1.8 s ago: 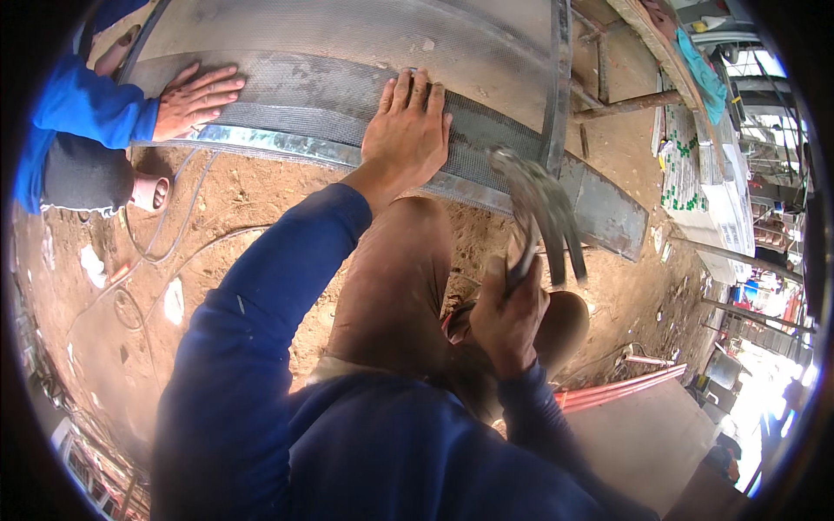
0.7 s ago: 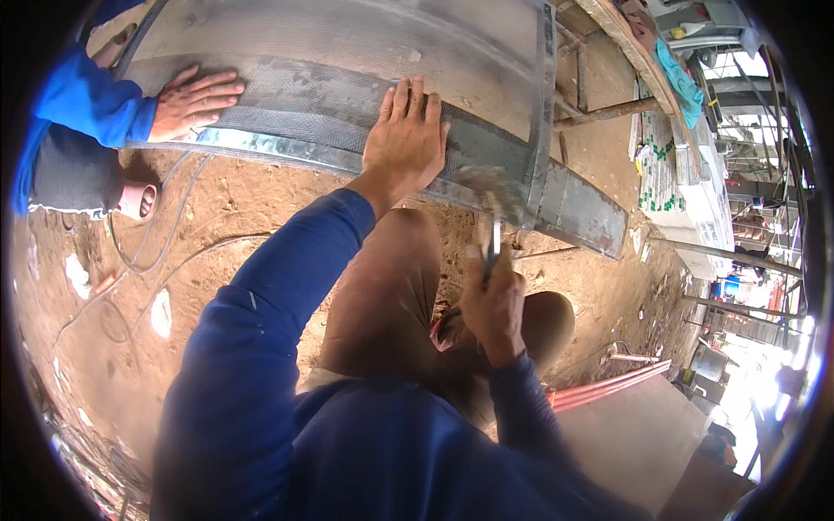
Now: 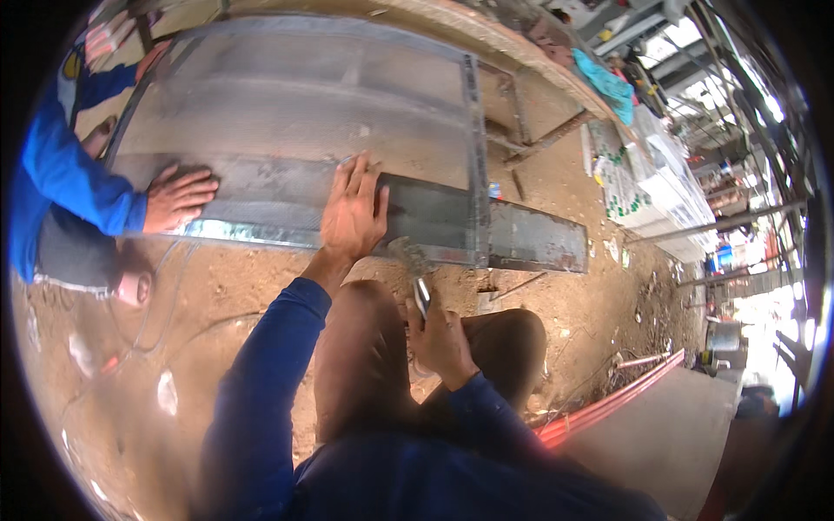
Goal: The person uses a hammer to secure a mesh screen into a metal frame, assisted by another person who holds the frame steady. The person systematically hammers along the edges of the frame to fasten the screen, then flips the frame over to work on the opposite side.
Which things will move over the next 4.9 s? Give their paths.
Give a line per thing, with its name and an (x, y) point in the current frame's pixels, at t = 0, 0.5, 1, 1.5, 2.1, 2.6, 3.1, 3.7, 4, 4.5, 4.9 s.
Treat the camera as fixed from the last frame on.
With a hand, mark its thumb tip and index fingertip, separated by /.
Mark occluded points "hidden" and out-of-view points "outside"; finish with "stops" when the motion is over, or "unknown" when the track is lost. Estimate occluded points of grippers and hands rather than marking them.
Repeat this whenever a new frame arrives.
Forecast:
steel claw hammer: (420, 287) (443, 275) (428, 279) (347, 255) (343, 249) (310, 246) (315, 245) (333, 232) (315, 230) (202, 219) (184, 206)
metal frame with mesh screen: (306, 124) (313, 157) (319, 156) (308, 152) (306, 153) (308, 153) (304, 149) (291, 139) (276, 146) (276, 128) (270, 130)
left hand: (382, 186)/(375, 160) (229, 176)/(212, 160) (242, 179)/(220, 164) (246, 179)/(225, 163) (245, 179)/(223, 163) (245, 176)/(221, 159) (244, 177)/(220, 161) (245, 176)/(220, 162) (229, 188)/(213, 169) (170, 219)/(175, 220) (183, 220)/(192, 229)
right hand: (412, 303)/(426, 303) (432, 300)/(442, 301) (418, 297)/(429, 298) (347, 283)/(362, 272) (310, 275)/(322, 258) (307, 265)/(323, 261) (312, 265)/(335, 261) (325, 247)/(348, 256) (309, 244)/(331, 259) (201, 237)/(227, 238) (182, 228)/(209, 228)

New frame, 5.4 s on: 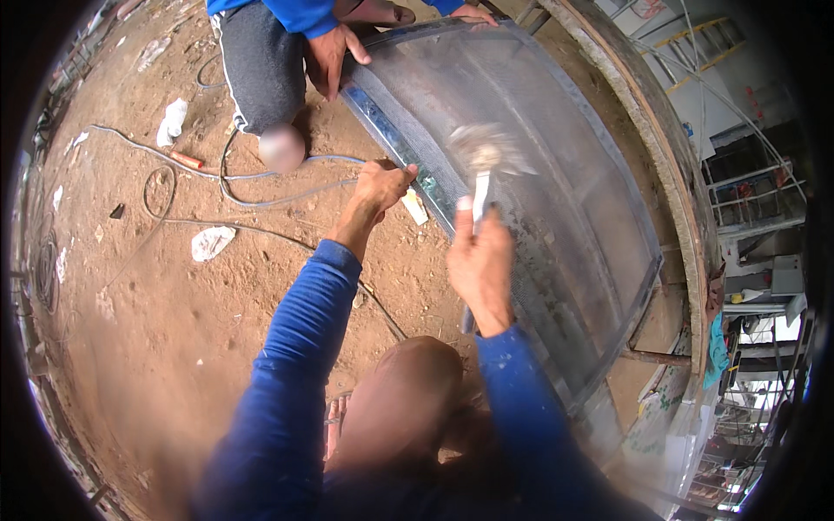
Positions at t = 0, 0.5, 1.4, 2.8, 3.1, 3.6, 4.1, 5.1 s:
steel claw hammer: (481, 195) (473, 186) (449, 211) (458, 205) (454, 198) (397, 115) (409, 94) (394, 107)
metal frame with mesh screen: (528, 182) (532, 180) (529, 187) (528, 168) (535, 160) (524, 148) (512, 148) (510, 145)
left hand: (413, 169)/(402, 186) (415, 166)/(404, 178) (415, 171)/(402, 178) (413, 151)/(404, 167) (366, 104)/(369, 118) (369, 90)/(373, 96) (375, 95)/(376, 100) (370, 100)/(372, 102)
right hand: (457, 205)/(456, 229) (464, 199)/(463, 223) (441, 215)/(456, 225) (449, 217)/(467, 229) (444, 213)/(454, 224) (392, 134)/(413, 144) (387, 124)/(405, 137) (385, 120)/(410, 134)

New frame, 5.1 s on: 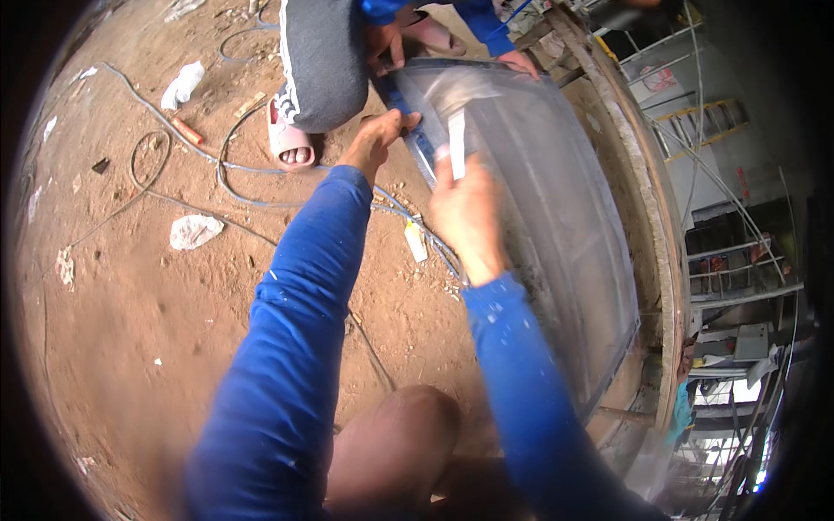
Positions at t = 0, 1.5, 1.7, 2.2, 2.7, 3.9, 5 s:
steel claw hammer: (457, 141) (434, 69) (420, 56) (442, 34) (412, 60) (474, 104) (587, 420)
metal frame with mesh screen: (534, 202) (532, 191) (521, 171) (519, 160) (524, 158) (518, 182) (512, 251)
left hand: (409, 123)/(405, 125) (388, 107)/(375, 109) (385, 113)/(374, 102) (384, 92)/(380, 120) (388, 87)/(384, 116) (385, 105)/(368, 125) (373, 187)/(370, 212)
right hand: (448, 153)/(463, 174) (438, 79)/(443, 105) (426, 66)/(433, 89) (433, 47)/(437, 74) (416, 63)/(430, 82) (467, 116)/(476, 145) (576, 412)/(568, 415)

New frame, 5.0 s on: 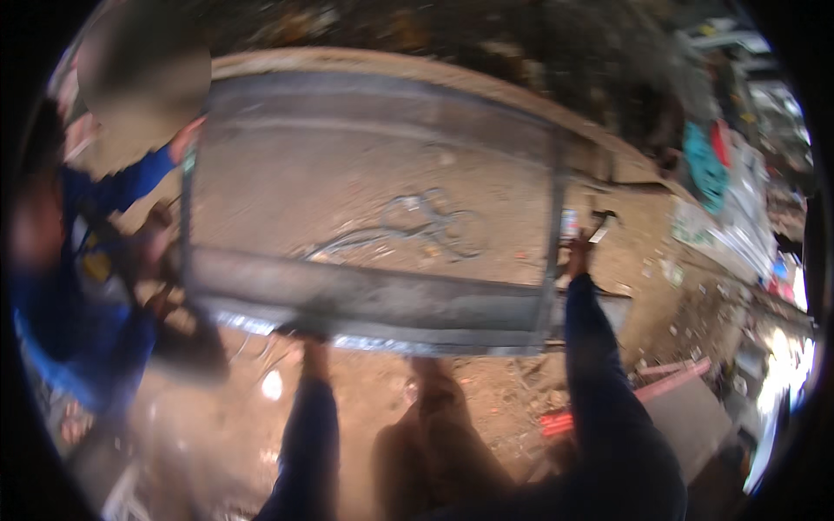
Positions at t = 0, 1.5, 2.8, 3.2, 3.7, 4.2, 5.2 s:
steel claw hammer: (596, 234) (650, 365) hidden outside outside hidden (375, 471)
metal frame with mesh screen: (371, 208) (394, 334) outside outside outside hidden (366, 458)
left hand: (272, 327)/(290, 315) (247, 407)/(271, 395) outside outside outside unknown
right hand: (578, 234)/(572, 241) (629, 363)/(623, 367) (599, 450)/(598, 445) outside outside unknown

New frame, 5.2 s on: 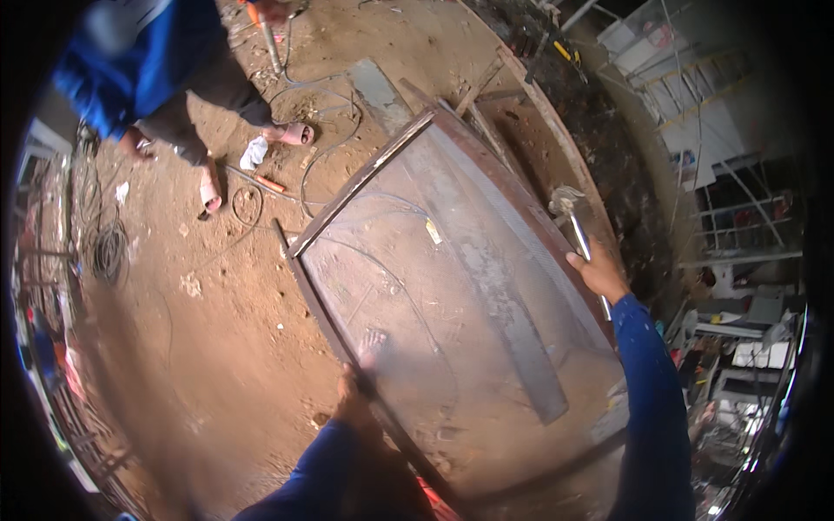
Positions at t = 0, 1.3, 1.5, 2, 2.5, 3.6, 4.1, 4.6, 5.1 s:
steel claw hammer: (580, 238) (523, 269) (528, 318) (490, 423) (480, 445) (470, 435) stops
metal frame with mesh screen: (450, 300) (408, 262) (405, 268) (401, 300) (417, 303) (413, 293) stops
left hand: (350, 365)/(369, 364) (314, 325)/(327, 333) (315, 323)/(327, 330) (308, 324)/(314, 334) (308, 317)/(318, 325) stops
right hand: (576, 257)/(587, 244) (508, 276)/(519, 273) (512, 319)/(519, 313) (474, 429)/(477, 426) (465, 454)/(470, 458) (457, 447)/(459, 444) stops

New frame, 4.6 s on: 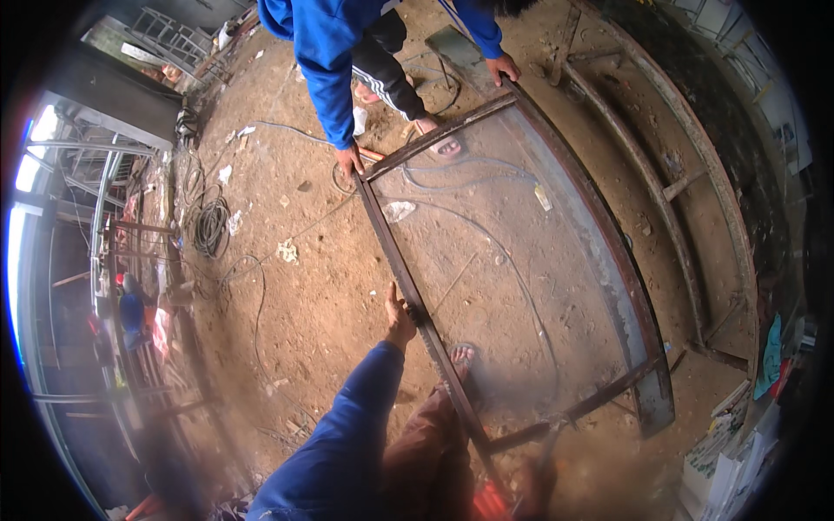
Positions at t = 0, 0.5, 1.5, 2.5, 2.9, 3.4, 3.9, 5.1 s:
steel claw hammer: (547, 449) (545, 447) (532, 448) (584, 452) (622, 453) (636, 426) (670, 389) (651, 390)
metal frame with mesh screen: (508, 260) (508, 261) (514, 262) (560, 259) (569, 283) (567, 300) (572, 304) (570, 309)
left hand: (393, 283)/(404, 298) (388, 280)/(400, 295) (395, 284)/(407, 295) (632, 291)/(635, 281) (657, 270)/(648, 267) (648, 288)/(638, 275) (652, 283)/(640, 276) (651, 279)/(639, 274)
right hand: (526, 463)/(529, 463) (525, 461)/(528, 462) (511, 460)/(515, 468) (566, 465)/(572, 461) (612, 462)/(618, 459) (624, 433)/(631, 434) (660, 393)/(661, 402) (647, 388)/(638, 382)

